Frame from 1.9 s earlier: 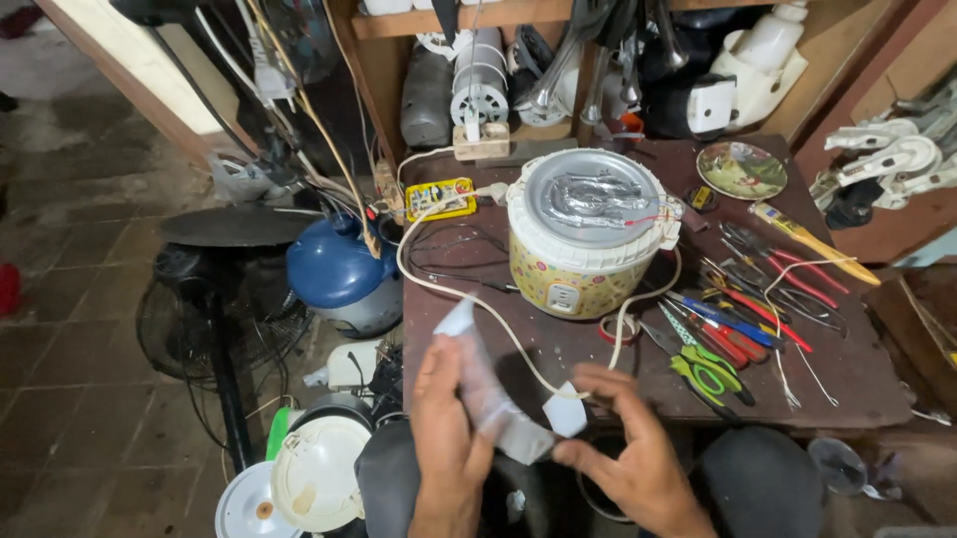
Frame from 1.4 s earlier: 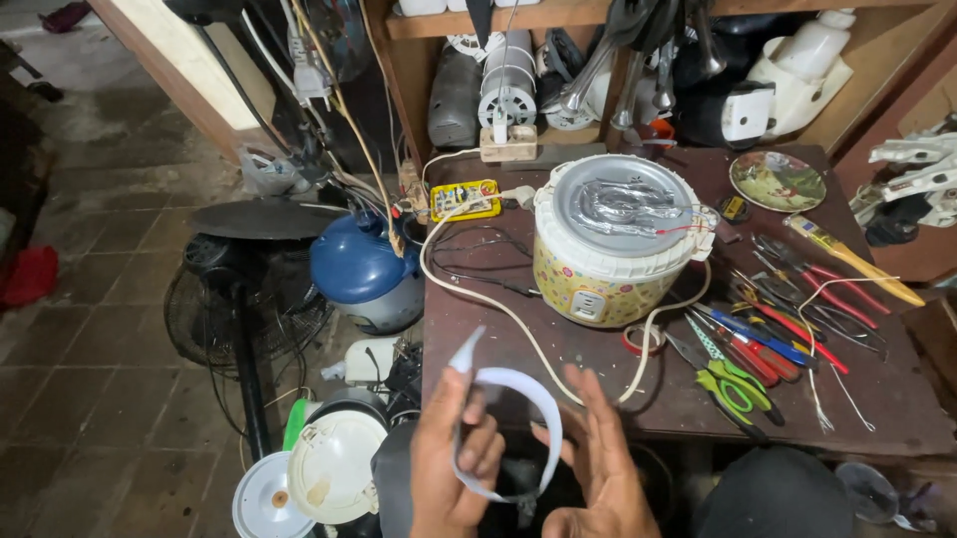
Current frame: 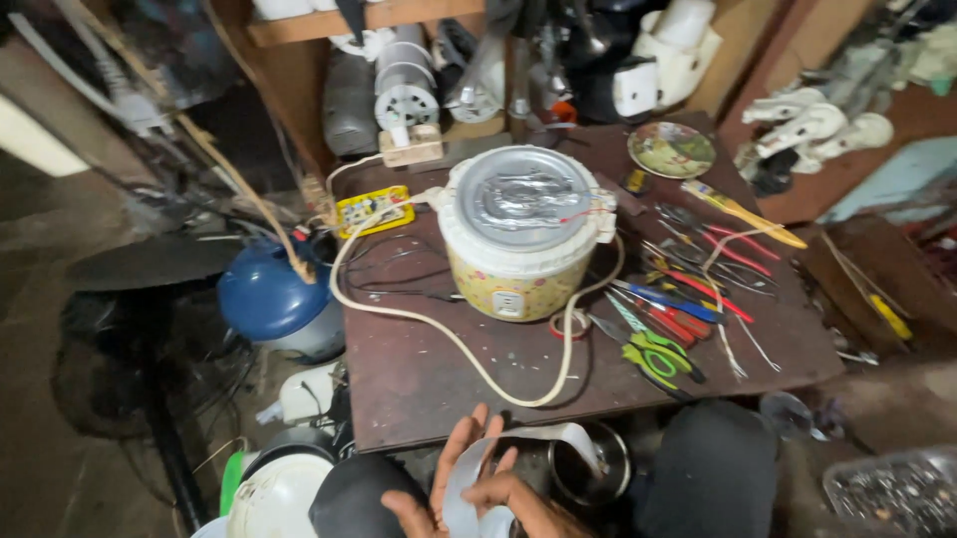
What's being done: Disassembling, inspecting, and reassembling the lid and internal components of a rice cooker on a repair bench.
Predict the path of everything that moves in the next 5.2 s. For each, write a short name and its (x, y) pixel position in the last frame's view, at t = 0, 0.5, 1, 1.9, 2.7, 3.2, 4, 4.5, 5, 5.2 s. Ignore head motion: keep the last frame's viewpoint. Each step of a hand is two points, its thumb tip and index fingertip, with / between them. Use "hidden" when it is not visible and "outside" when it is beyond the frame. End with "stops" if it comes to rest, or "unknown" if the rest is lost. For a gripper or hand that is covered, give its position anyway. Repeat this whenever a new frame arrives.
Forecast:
silver foil tape strip with white backing: (486, 471) (555, 468) outside outside (506, 511) (532, 501) (558, 491) (540, 514) outside outside
left hand: (394, 481)/(475, 423) (435, 494)/(511, 425) outside/(480, 526) outside/(489, 495) outside/(490, 488) outside/(521, 496) outside/(489, 501) outside/(518, 502) outside/(503, 505) outside/(496, 508)

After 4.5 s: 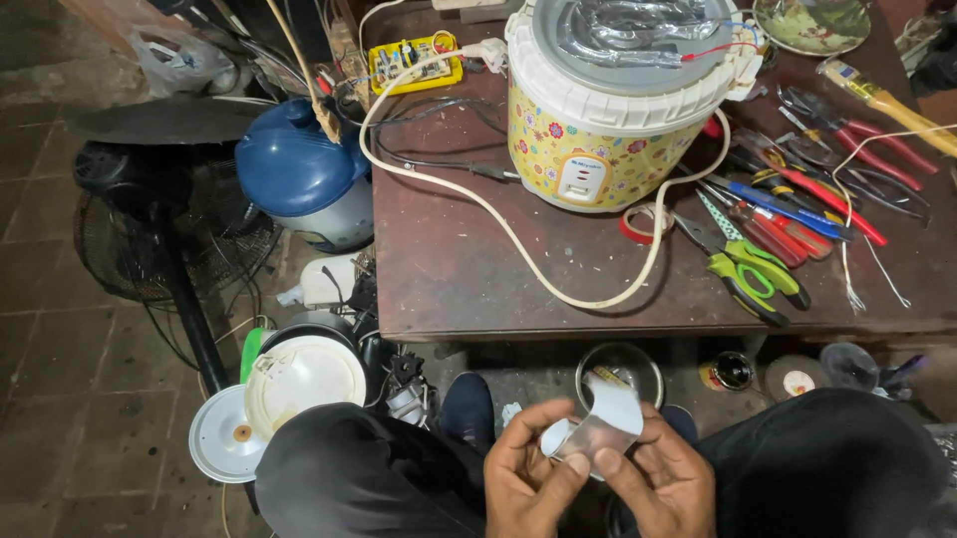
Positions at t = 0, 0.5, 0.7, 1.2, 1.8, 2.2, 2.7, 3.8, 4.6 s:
silver foil tape strip with white backing: (595, 423) (576, 446) (556, 463) (545, 456) (409, 415) (410, 401) (424, 418) (505, 485) (512, 429)
green rubber band: hidden hidden hidden hidden hidden hidden (494, 444) (539, 458) (508, 428)
left hand: (582, 457)/(570, 406) (579, 462)/(553, 407) (568, 472)/(549, 408) (554, 468)/(548, 439) (402, 433)/(393, 409) (400, 418)/(404, 376) (422, 435)/(420, 398) (486, 500)/(508, 460) (501, 440)/(501, 407)
right hand: (602, 454)/(600, 432) (576, 489)/(591, 428) (583, 476)/(580, 439) (555, 482)/(563, 441) (541, 428)/(537, 433) (542, 430)/(540, 435) (502, 420)/(496, 409) (570, 465)/(557, 428) (525, 463)/(525, 454)

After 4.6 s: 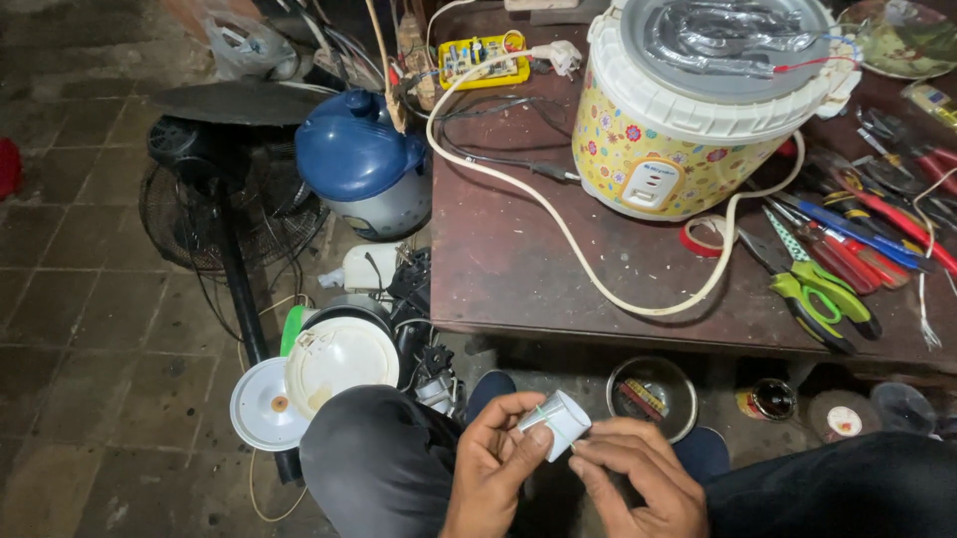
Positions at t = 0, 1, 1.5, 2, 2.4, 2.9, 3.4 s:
silver foil tape strip with white backing: (555, 424) (570, 447) (548, 427) (542, 450) (565, 456) (576, 447) (589, 445)
green rubber band: (553, 421) (576, 461) (569, 448) (578, 456) (551, 465) (587, 445) (586, 443)
left hand: (544, 433)/(544, 402) (555, 444)/(568, 423) (534, 432)/(550, 406) (534, 457)/(530, 422) (573, 473)/(567, 448) (578, 454)/(595, 449) (591, 462)/(580, 439)
right hand: (571, 457)/(572, 448) (597, 485)/(591, 465) (605, 480)/(595, 469) (621, 462)/(599, 461) (603, 450)/(577, 416) (593, 457)/(583, 435) (599, 447)/(590, 406)

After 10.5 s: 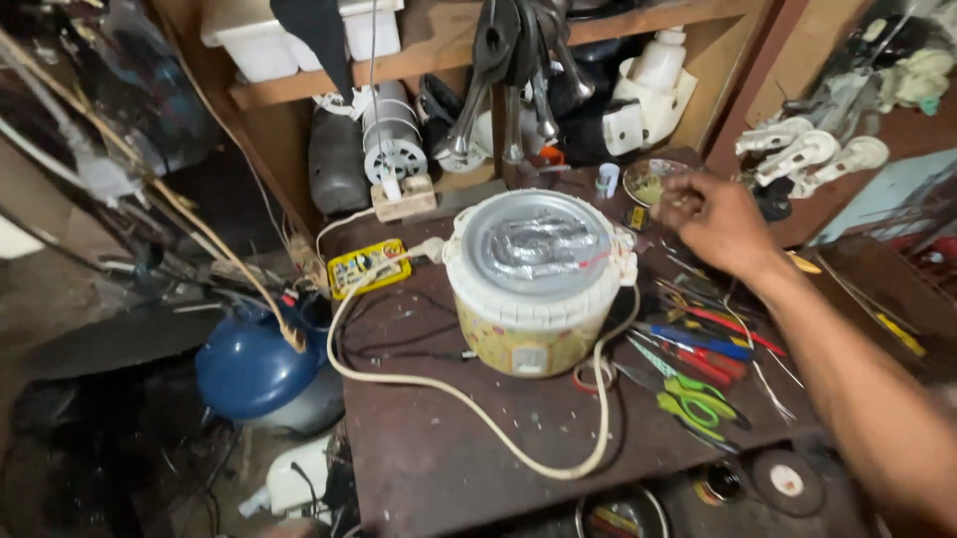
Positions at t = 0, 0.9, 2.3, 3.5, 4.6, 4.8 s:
yellow floral rice cooker: (535, 281) (528, 274) (517, 281) (522, 303) (523, 290) (523, 292)
red tape roll: (594, 374) (594, 374) (658, 203) (631, 218) stops
left hand: (312, 518)/(332, 486) (397, 252)/(438, 245) (388, 331)/(393, 317) (434, 345)/(446, 374) (496, 350)/(466, 281) (527, 364)/(416, 303)
right hand: (653, 218)/(658, 195) (586, 316)/(589, 263) (663, 215)/(662, 217) (609, 234)/(596, 227) (592, 302)/(572, 218) (621, 258)/(579, 211)

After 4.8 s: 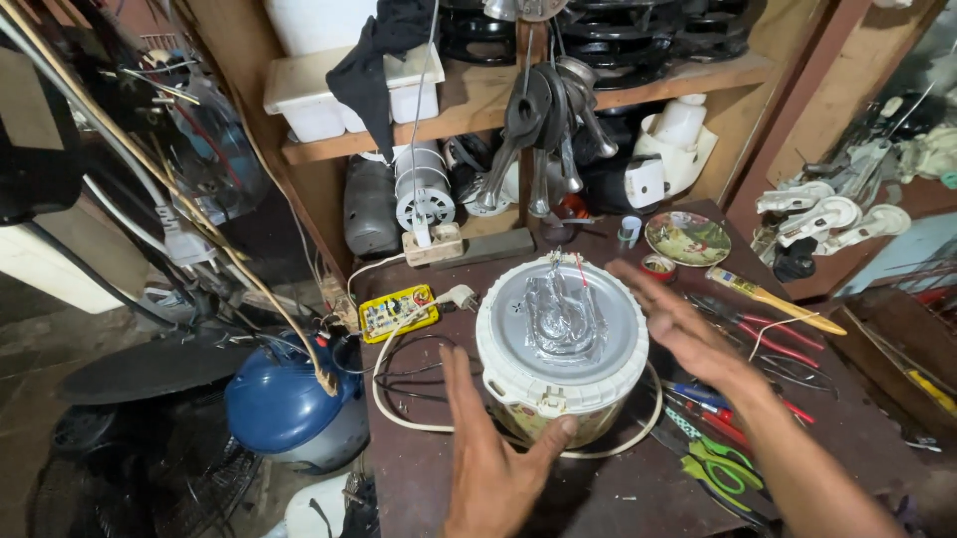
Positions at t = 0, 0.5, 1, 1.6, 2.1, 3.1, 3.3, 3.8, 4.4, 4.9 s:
left hand: (566, 421)/(458, 354) (461, 329)/(458, 300) (463, 279)/(473, 265) (640, 359)/(655, 353) (640, 351)/(646, 342) (663, 376)/(658, 379) (665, 374)/(661, 377) (680, 373)/(677, 372) (620, 372)/(651, 360) (608, 376)/(640, 366)
right hand: (658, 323)/(613, 269) (662, 432)/(650, 337) (665, 419)/(662, 408) (668, 358)/(657, 341) (672, 356)/(667, 347) (631, 424)/(666, 350) (630, 426)/(666, 349) (636, 437)/(676, 369) (642, 433)/(664, 367) (633, 430)/(652, 370)

